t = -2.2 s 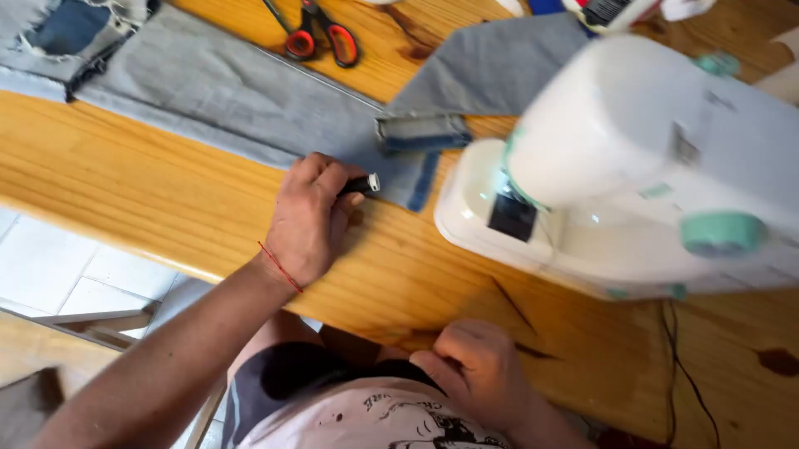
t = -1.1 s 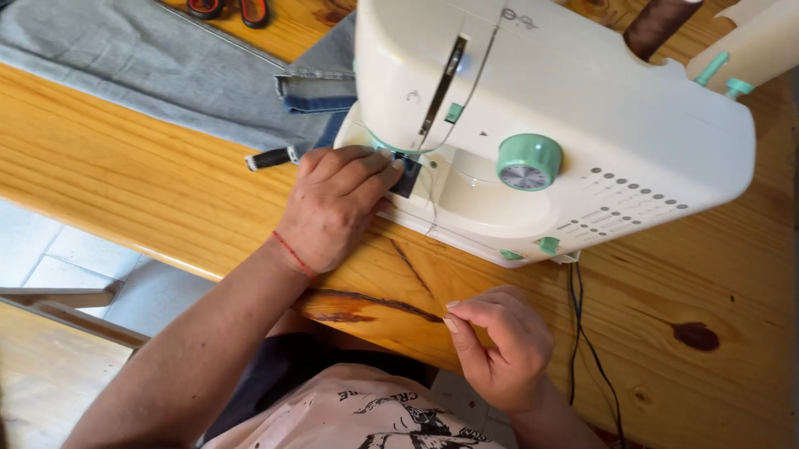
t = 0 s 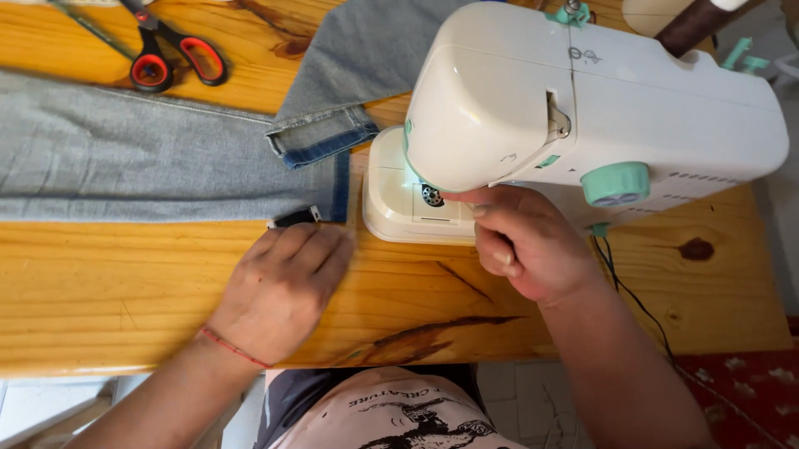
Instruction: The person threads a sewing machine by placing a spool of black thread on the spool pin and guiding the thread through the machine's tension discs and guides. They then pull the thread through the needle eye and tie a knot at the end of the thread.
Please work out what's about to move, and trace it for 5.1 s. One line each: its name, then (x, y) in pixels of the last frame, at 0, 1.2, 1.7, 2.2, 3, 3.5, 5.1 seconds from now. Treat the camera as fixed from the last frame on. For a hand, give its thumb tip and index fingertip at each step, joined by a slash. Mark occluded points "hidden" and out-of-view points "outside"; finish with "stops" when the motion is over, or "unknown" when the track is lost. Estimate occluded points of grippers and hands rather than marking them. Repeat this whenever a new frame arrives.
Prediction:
metal bobbin with dark thread: (431, 195) (454, 266) (532, 264) (510, 270) (486, 276) (466, 274) (440, 265)
left hand: (336, 265)/(349, 240) (458, 266)/(458, 252) (389, 281)/(399, 287) (278, 226)/(284, 230) (235, 213)/(228, 221) (222, 224)/(219, 233) unknown
right hand: (481, 213)/(447, 197) (450, 264)/(452, 246) (538, 275)/(532, 260) (509, 285)/(516, 270) (484, 288)/(488, 276) (465, 284)/(471, 274) (696, 90)/(708, 71)

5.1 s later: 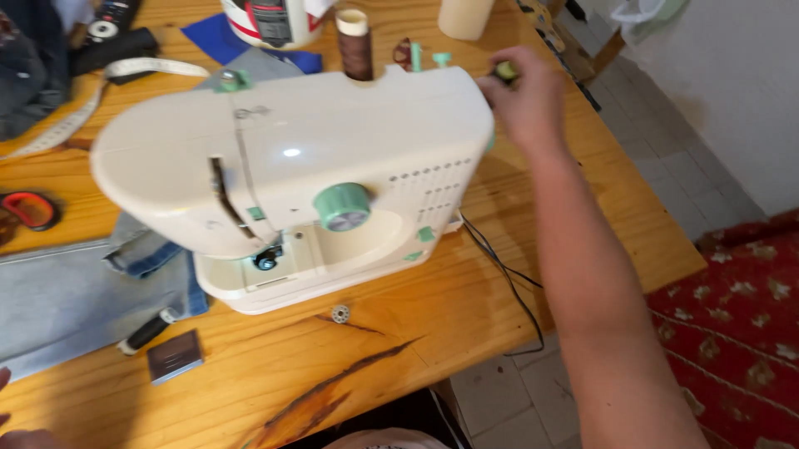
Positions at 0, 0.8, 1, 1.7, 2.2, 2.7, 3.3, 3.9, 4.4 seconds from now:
large black thread spool with yellow core: (502, 75) (300, 359) (265, 370) (136, 415) (115, 426) (7, 420) outside outside outside
right hand: (489, 79)/(489, 61) (314, 349)/(313, 306) (287, 363)/(283, 333) (165, 421)/(149, 409) (146, 410)/(133, 393) (30, 403)/outside outside outside (19, 403)/outside

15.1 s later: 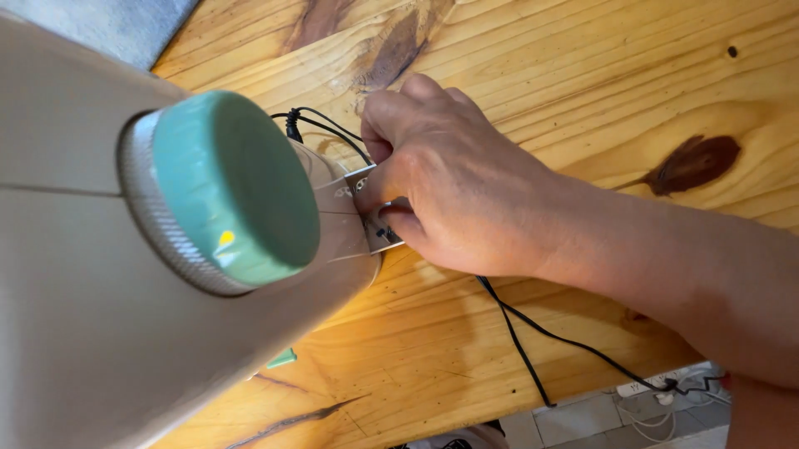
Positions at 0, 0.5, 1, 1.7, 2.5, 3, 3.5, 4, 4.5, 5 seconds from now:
metal bobbin with dark thread: hidden (249, 372) (249, 372) (249, 372) (249, 372) (249, 391) (503, 294) (497, 333) (497, 333) hidden
large black thread spool with yellow core: hidden hidden hidden outside outside outside outside outside (678, 441) (592, 184)
metal bobbin with white thread: hidden hidden hidden (536, 249) (322, 355) stops
right hand: (385, 212)/(376, 227) (400, 190)/(396, 225) (418, 223)/(422, 191) (508, 276)/(506, 265) (266, 411)/(257, 411) (248, 404)/(222, 372) (479, 302)/(479, 274) outside/(441, 415) (638, 335)/(739, 292) (579, 154)/(633, 110)

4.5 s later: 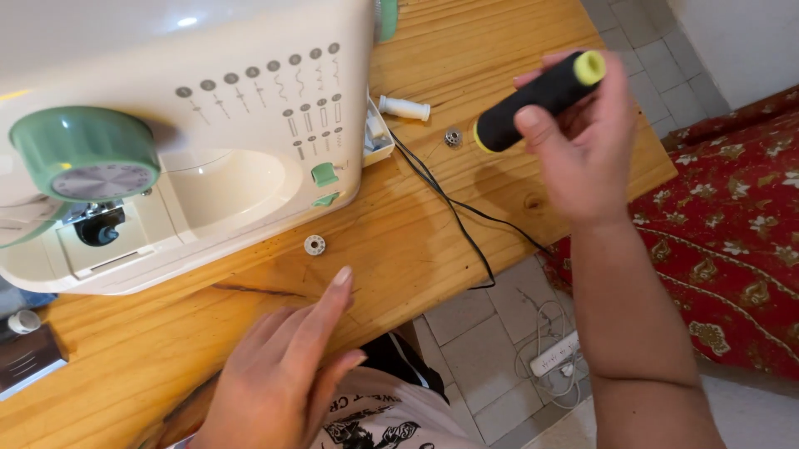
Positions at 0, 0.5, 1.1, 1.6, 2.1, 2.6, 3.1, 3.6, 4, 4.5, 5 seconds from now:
large black thread spool with yellow core: (537, 102) (477, 68) outside stops
metal bobbin with white thread: (315, 244) (315, 244) (315, 244) (314, 246) (220, 331) (164, 347) (125, 288) (84, 226) (83, 224) (16, 245) (37, 242)
left hand: (358, 351)/(338, 278) (243, 375)/(239, 337) (173, 378)/(175, 360) (156, 386)/(156, 363) (212, 349)/(214, 330) (152, 365)/(148, 343) (26, 257)/(64, 260) (63, 276)/(79, 227) (63, 276)/(80, 229) (1, 322)/(21, 263) outside
right hand: (518, 112)/(550, 72) (473, 77)/(496, 48) (494, 11)/outside (314, 261)/(303, 229) (241, 349)/(225, 304) (192, 335)/(188, 333) (99, 223)/(111, 236) (141, 181)/(181, 199) (156, 151)/(140, 129) (165, 279)/(161, 267) outside

